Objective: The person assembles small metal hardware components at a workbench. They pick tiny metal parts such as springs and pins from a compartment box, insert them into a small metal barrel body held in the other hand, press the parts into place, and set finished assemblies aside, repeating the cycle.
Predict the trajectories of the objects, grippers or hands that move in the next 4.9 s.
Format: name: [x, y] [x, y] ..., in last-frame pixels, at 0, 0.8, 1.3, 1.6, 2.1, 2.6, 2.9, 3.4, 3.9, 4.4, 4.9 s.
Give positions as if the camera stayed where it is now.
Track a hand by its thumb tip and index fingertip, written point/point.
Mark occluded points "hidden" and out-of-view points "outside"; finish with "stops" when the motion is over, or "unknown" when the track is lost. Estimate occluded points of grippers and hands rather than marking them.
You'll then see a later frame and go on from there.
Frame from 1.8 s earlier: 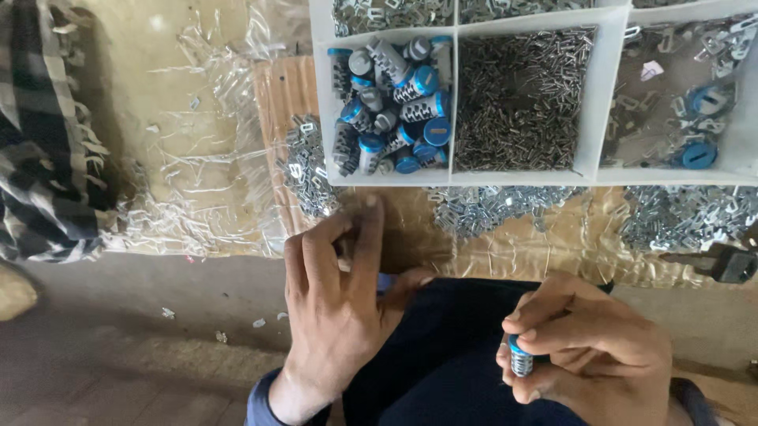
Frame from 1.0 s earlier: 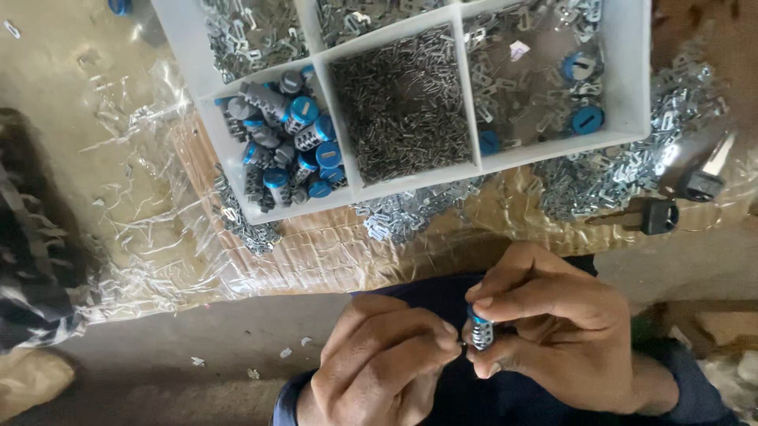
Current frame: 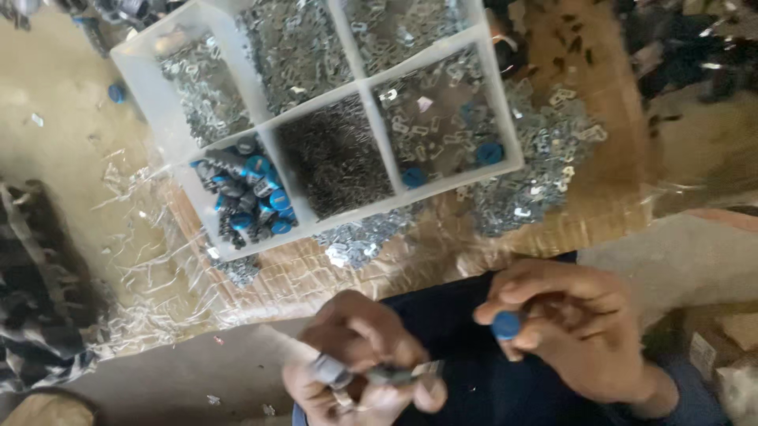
blue-capped lock barrel: [507, 328] [424, 368] [390, 355] [361, 344] hidden hidden hidden hidden hidden hidden hidden
pair of black-headed keys on a ring: [355, 374] hidden hidden [299, 425] hidden hidden hidden hidden hidden hidden hidden
blue-capped lock barrel: hidden hidden hidden hidden [233, 205] [377, 110] [376, 127] [383, 153] [381, 146] [388, 144] [388, 158]
left hand: [448, 348]/[437, 338] [385, 410]/[375, 400] [407, 418]/[411, 412] [283, 332]/[275, 312] [250, 224]/[224, 213] [332, 165]/[334, 146] [348, 154]/[324, 134] [353, 154]/[337, 144] [364, 166]/[343, 148] [364, 161]/[344, 142] [356, 166]/[342, 152]
right hand: [535, 335]/[520, 299] [437, 359]/[443, 342] [456, 392]/[457, 366] [440, 381]/[417, 322] [313, 161]/[284, 126] [401, 105]/[368, 72] [393, 158]/[369, 94] [403, 168]/[390, 121] [403, 166]/[378, 115] [409, 165]/[388, 113] [398, 176]/[385, 120]

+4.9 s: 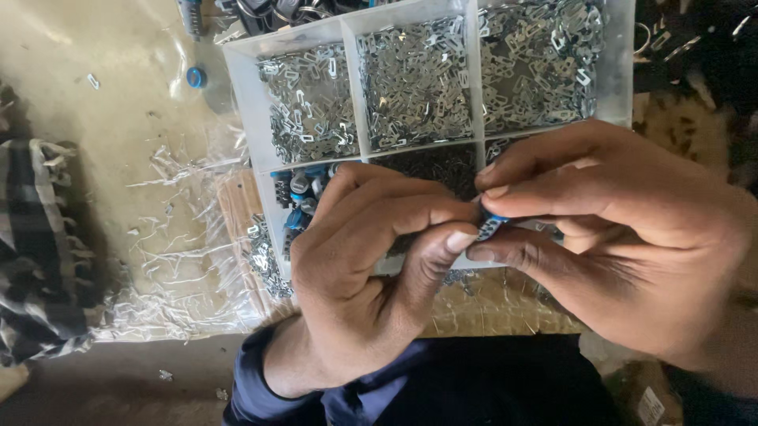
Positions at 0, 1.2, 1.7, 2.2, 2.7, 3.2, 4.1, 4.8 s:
blue-capped lock barrel: [491, 225] [500, 229] [503, 229] [513, 197] [628, 355] [570, 371] outside [744, 349]
left hand: [471, 233]/[454, 214] [455, 234]/[428, 212] [463, 243]/[430, 229] [426, 222]/[407, 207] [692, 260]/[707, 242] outside outside [471, 341]/[490, 338]
right hand: [494, 242]/[501, 190] [498, 253]/[512, 201] [498, 246]/[519, 205] [510, 218]/[535, 170] [617, 379]/[656, 343] [566, 394]/[590, 368] [754, 392]/outside [710, 370]/outside

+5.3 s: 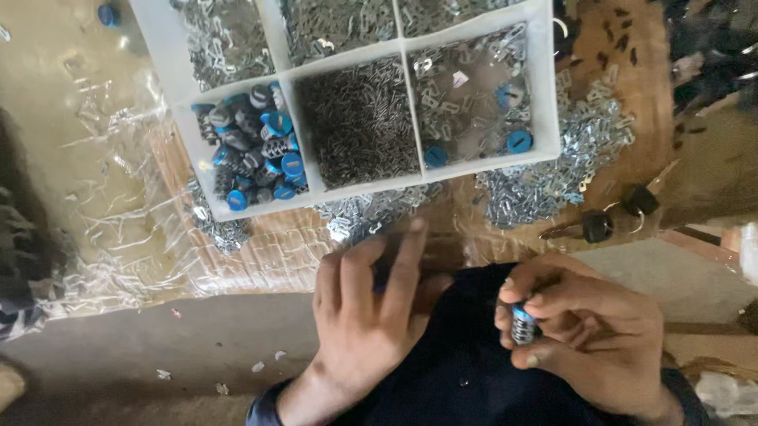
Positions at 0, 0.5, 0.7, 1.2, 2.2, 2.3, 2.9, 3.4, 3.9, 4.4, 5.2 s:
blue-capped lock barrel: [523, 324] [446, 328] [442, 322] [400, 336] [477, 319] [478, 315] [441, 337] [456, 338] [455, 325] [447, 325] [479, 337]
left hand: [428, 274]/[419, 236] [412, 341]/[410, 336] [408, 354]/[413, 345] [335, 263]/[270, 216] [397, 323]/[390, 318] [431, 325]/[419, 317] [425, 362]/[433, 349] [449, 352]/[437, 341] [464, 337]/[452, 332] [439, 354]/[438, 344] [419, 289]/[421, 278]
right hand: [512, 353]/[524, 299] [455, 352]/[450, 307] [451, 345]/[451, 306] [410, 359]/[396, 310] [475, 345]/[479, 292] [477, 338]/[488, 285] [456, 363]/[450, 334] [469, 359]/[463, 319] [463, 352]/[465, 314] [458, 352]/[455, 319] [485, 366]/[488, 322]

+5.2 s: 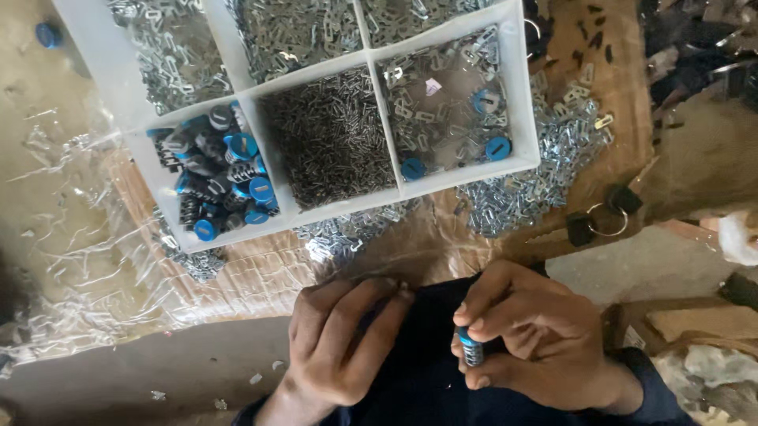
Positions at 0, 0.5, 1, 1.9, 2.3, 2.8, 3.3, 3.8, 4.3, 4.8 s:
blue-capped lock barrel: [470, 347] [432, 333] [410, 347] [401, 351] [437, 340] [439, 351] [457, 331] [507, 337] [476, 331] [411, 394]
left hand: [405, 301]/[406, 291] [407, 362]/[401, 352] [309, 320]/[286, 301] [311, 307]/[254, 264] [264, 294]/[258, 299] [282, 314]/[278, 311] [438, 342]/[450, 342] [462, 282]/[450, 227] [431, 336]/[421, 339] [386, 421]/[374, 385]
right hand: [478, 376]/[478, 332] [442, 359]/[438, 316] [420, 368]/[405, 323] [402, 373]/[388, 323] [441, 360]/[434, 311] [436, 372]/[432, 327] [472, 350]/[466, 316] [510, 365]/[512, 317] [485, 349]/[482, 307] [415, 416]/[391, 381]

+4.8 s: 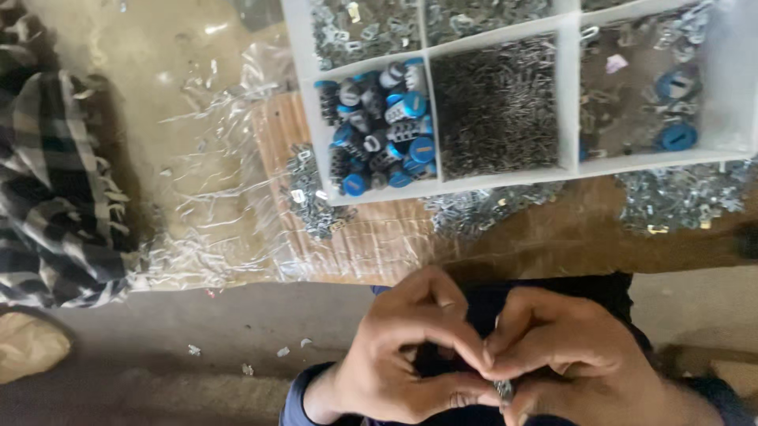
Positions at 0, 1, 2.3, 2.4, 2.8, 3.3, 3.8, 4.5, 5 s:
blue-capped lock barrel: [503, 388] [521, 326] hidden hidden hidden hidden hidden hidden hidden
blue-capped lock barrel: hidden hidden hidden hidden hidden hidden hidden [591, 26] [585, 65]
left hand: [490, 408]/[482, 369] [531, 337]/[523, 337] [533, 270]/[555, 250] [527, 266]/[549, 244] [562, 279]/[592, 223] [369, 148]/[364, 108] [382, 151]/[372, 109] [479, 110]/[481, 81] [525, 117]/[516, 88]
right hand: [504, 411]/[485, 371] [526, 348]/[521, 307] unknown

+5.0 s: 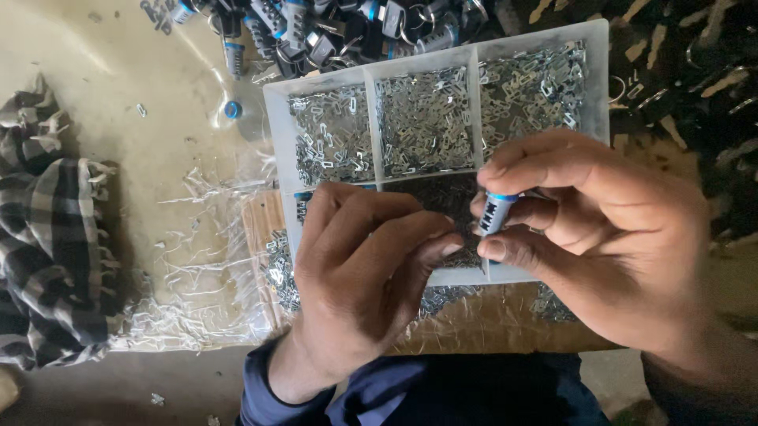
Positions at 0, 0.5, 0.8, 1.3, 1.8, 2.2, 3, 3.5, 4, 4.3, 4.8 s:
blue-capped lock barrel: [495, 211] [484, 225] [484, 223] [479, 233] [481, 232] [479, 231] [481, 229] [489, 216] [498, 202] [483, 222] [472, 237]
left hand: [454, 244]/[443, 228] [452, 247]/[440, 230] [452, 247]/[432, 235] [451, 246]/[425, 233] [452, 252]/[428, 245] [448, 252]/[425, 242] [443, 253]/[421, 239] [464, 248]/[431, 231] [449, 228]/[443, 218] [452, 255]/[429, 226] [464, 247]/[431, 213]
right hand: [497, 234]/[493, 187] [498, 247]/[504, 197] [495, 243]/[493, 197] [487, 250]/[485, 205] [495, 251]/[493, 209] [496, 244]/[494, 206] [499, 244]/[500, 211] [481, 260]/[475, 228] [505, 227]/[513, 176] [501, 245]/[495, 203] [493, 248]/[483, 219]

